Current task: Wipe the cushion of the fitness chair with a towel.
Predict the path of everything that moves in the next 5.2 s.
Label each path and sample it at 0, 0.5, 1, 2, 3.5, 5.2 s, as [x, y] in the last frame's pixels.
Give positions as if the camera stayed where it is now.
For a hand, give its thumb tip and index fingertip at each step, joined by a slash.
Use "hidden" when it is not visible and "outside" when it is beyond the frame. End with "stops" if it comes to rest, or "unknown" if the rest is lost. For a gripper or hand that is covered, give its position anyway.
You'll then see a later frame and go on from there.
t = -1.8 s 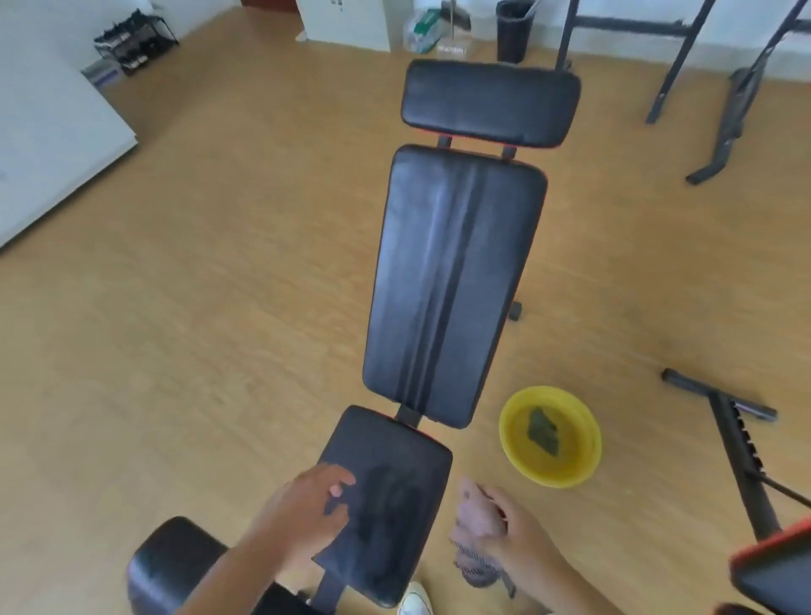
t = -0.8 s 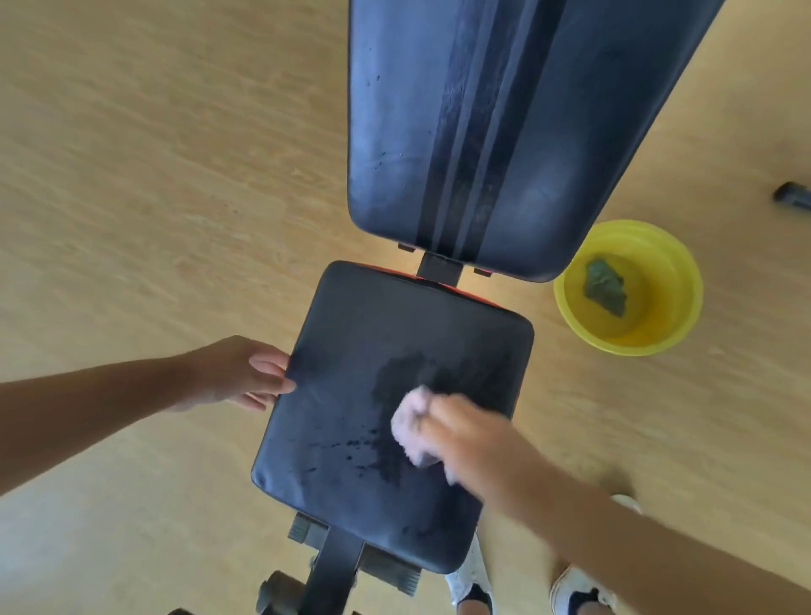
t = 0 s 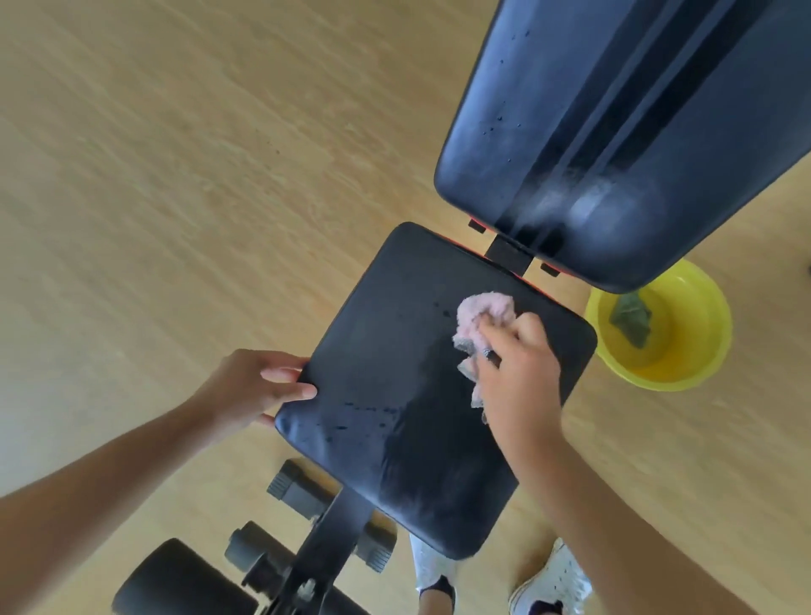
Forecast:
pink towel: [483, 330] [493, 283] [460, 308] [432, 314] [410, 262] [606, 339]
left hand: [312, 391]/[317, 366] [316, 386]/[315, 363] [317, 386]/[312, 365] [317, 389]/[305, 379] [300, 414]/[309, 377] [304, 408]/[303, 380]
right hand: [488, 352]/[470, 329] [498, 291]/[488, 283] [466, 322]/[453, 313] [439, 328]/[430, 321] [431, 267]/[417, 256] [622, 334]/[619, 337]

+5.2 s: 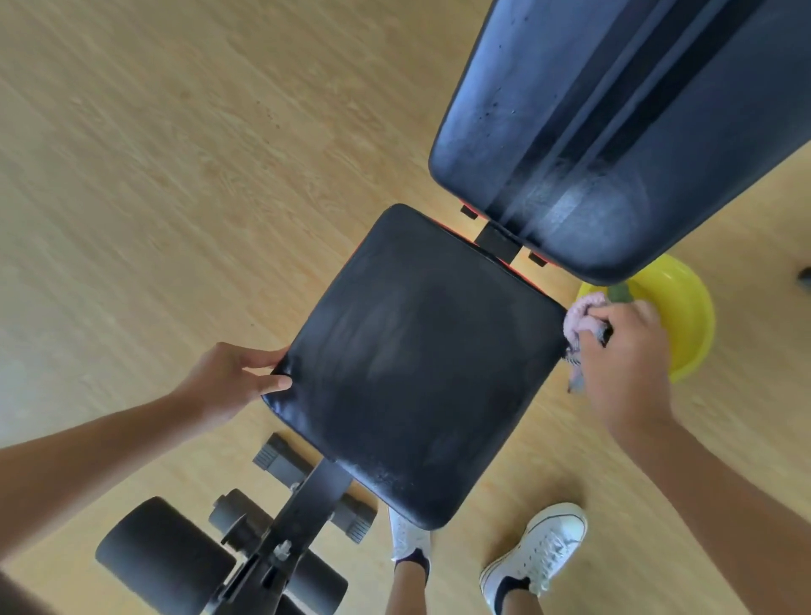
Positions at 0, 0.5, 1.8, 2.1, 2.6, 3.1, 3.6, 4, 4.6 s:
pink towel: [584, 328] [509, 319] [280, 361] [364, 263] [365, 247] [415, 239] [417, 230] [453, 258] [491, 454]
left hand: [288, 380]/[289, 353] [286, 382]/[288, 355] [278, 380]/[277, 388] [285, 380]/[288, 373] [288, 382]/[279, 380] [292, 381]/[282, 376] [292, 381]/[281, 377] [292, 380]/[284, 363] [290, 387]/[282, 378]
right hand: [600, 325]/[597, 327] [443, 377]/[430, 404] [273, 365]/[271, 363] [326, 286]/[319, 289] [327, 273]/[318, 277] [429, 220]/[422, 216] [448, 230]/[422, 227] [467, 259]/[458, 250] [524, 433]/[520, 445]

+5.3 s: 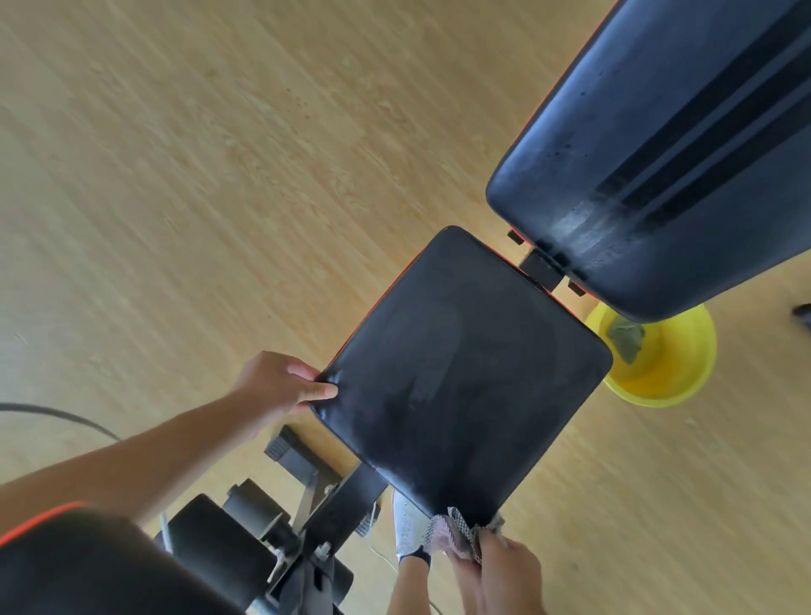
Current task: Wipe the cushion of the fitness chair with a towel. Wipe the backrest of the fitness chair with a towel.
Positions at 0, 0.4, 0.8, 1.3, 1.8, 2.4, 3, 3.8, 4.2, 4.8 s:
pink towel: [457, 535] [347, 434] [451, 546] [483, 548] [583, 426] outside outside outside outside outside
left hand: [338, 394]/[325, 383] [338, 390]/[325, 382] [337, 390]/[324, 380] [337, 394]/[325, 382] [332, 377]/[334, 344] [737, 353]/[747, 337] outside outside stops
right hand: [473, 541]/[464, 555] [349, 470]/[353, 471] [464, 519]/[473, 520] [500, 508]/[482, 500] [591, 414]/[595, 409] [791, 442]/outside outside outside outside outside

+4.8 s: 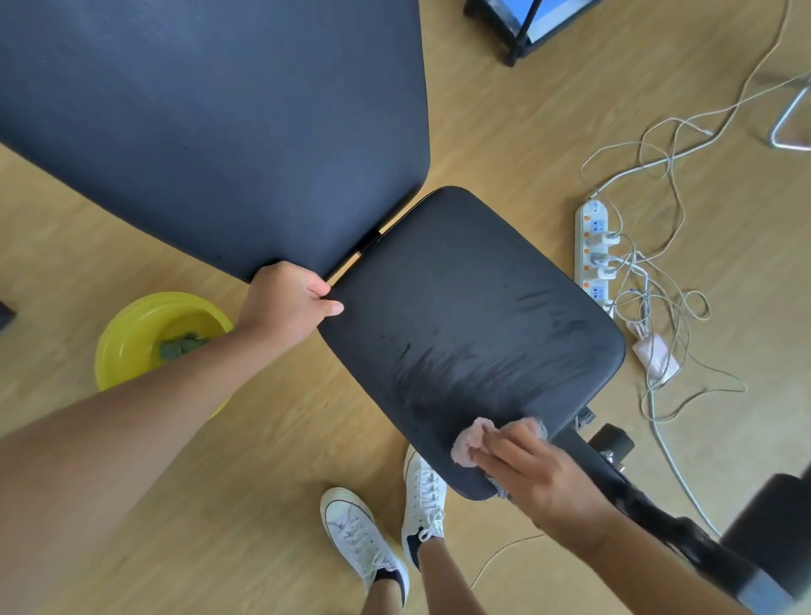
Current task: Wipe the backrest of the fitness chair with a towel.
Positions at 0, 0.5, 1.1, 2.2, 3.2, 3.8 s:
pink towel: [487, 444] [447, 432] [373, 348] [508, 257] [590, 323] [371, 258]
left hand: [339, 302]/[324, 286] [340, 303]/[325, 287] [338, 302]/[327, 290] [310, 303]/[325, 286] [310, 302]/[322, 298] [310, 300]/[320, 308]
right hand: [494, 448]/[477, 439] [459, 433]/[433, 433] [389, 371]/[360, 351] [509, 253]/[507, 240] [604, 323]/[588, 315] [378, 292]/[341, 272]

